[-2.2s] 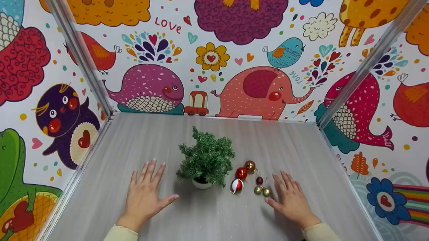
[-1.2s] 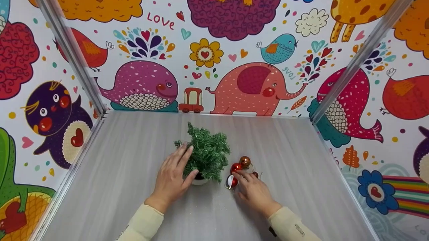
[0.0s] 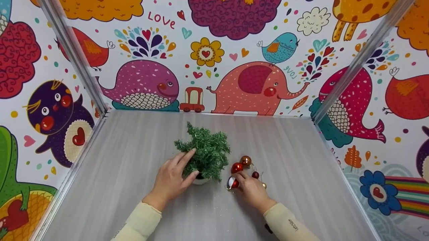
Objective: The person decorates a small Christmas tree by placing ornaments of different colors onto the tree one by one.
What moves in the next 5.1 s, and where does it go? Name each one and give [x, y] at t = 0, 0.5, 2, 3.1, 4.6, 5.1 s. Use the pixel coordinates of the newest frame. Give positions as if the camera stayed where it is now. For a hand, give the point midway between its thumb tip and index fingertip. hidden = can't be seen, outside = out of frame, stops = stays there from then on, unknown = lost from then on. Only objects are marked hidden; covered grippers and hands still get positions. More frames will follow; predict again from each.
red and white ball ornament: [233, 182] [237, 178] [228, 176] [223, 177] [208, 184] [208, 188]
left hand: [196, 164] [196, 163] [197, 164] [206, 179] stops
right hand: [232, 185] [236, 182] [227, 179] [221, 180] [208, 180] [211, 182]

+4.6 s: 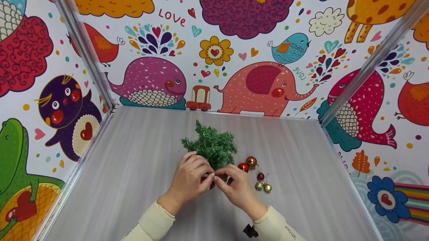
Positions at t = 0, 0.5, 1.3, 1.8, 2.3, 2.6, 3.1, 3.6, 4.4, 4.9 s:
red and white ball ornament: [214, 183] [214, 187] [225, 180] [231, 172] stops
left hand: [213, 176] [214, 176] [220, 170] [223, 162] [221, 159] [220, 157] [220, 159] [224, 156] [224, 165] [222, 164]
right hand: [214, 179] [218, 181] [229, 170] [230, 162] [228, 159] [226, 157] [227, 160] [233, 160] [242, 167] [250, 171]

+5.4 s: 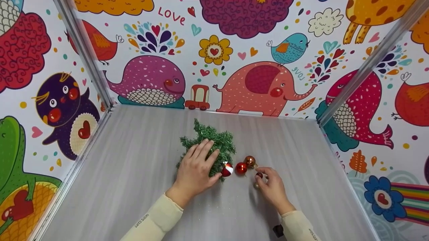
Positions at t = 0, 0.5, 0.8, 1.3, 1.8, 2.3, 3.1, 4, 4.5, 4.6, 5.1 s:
red and white ball ornament: [227, 169] [225, 170] [223, 172] [219, 173] [217, 175] [215, 177] [206, 180] [196, 182] stops
right hand: [256, 176] [259, 181] [259, 184] [258, 188] [258, 188] [257, 188] [257, 188] [257, 188] [258, 187] [258, 187] [252, 181]

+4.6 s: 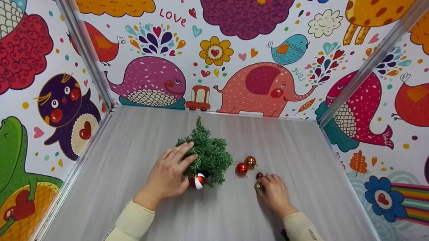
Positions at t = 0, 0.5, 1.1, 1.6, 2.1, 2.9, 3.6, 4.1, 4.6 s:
small glittery gold ball ornament: [258, 186] [254, 178] [239, 170] [231, 165] [224, 164] [220, 164] [221, 168] [219, 170] hidden
left hand: [191, 168] [192, 168] [192, 168] [193, 168] [195, 168] [206, 171] [207, 166] [210, 165] [213, 166]
right hand: [259, 188] [253, 182] [238, 173] [229, 168] [223, 167] [221, 168] [221, 170] [220, 173] [216, 170]

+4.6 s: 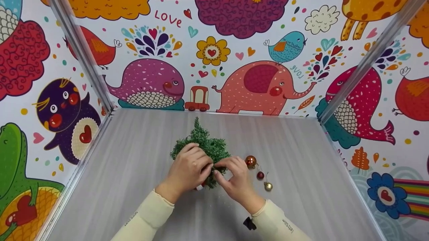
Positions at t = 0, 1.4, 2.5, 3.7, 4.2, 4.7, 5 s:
right hand: [215, 171] [216, 166] [216, 165] [216, 169] [219, 166] [240, 173] [258, 183]

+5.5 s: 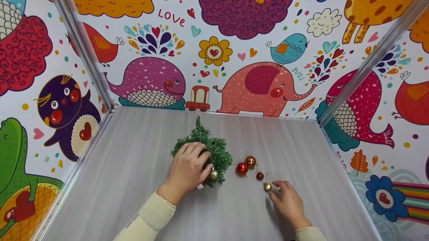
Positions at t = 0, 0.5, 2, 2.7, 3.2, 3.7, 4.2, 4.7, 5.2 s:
left hand: [211, 163] [211, 162] [212, 160] [207, 161] [200, 162] [196, 161] stops
right hand: [271, 191] [268, 189] [267, 189] [267, 190] [267, 189] [267, 189] [267, 190] [267, 189] [265, 185]

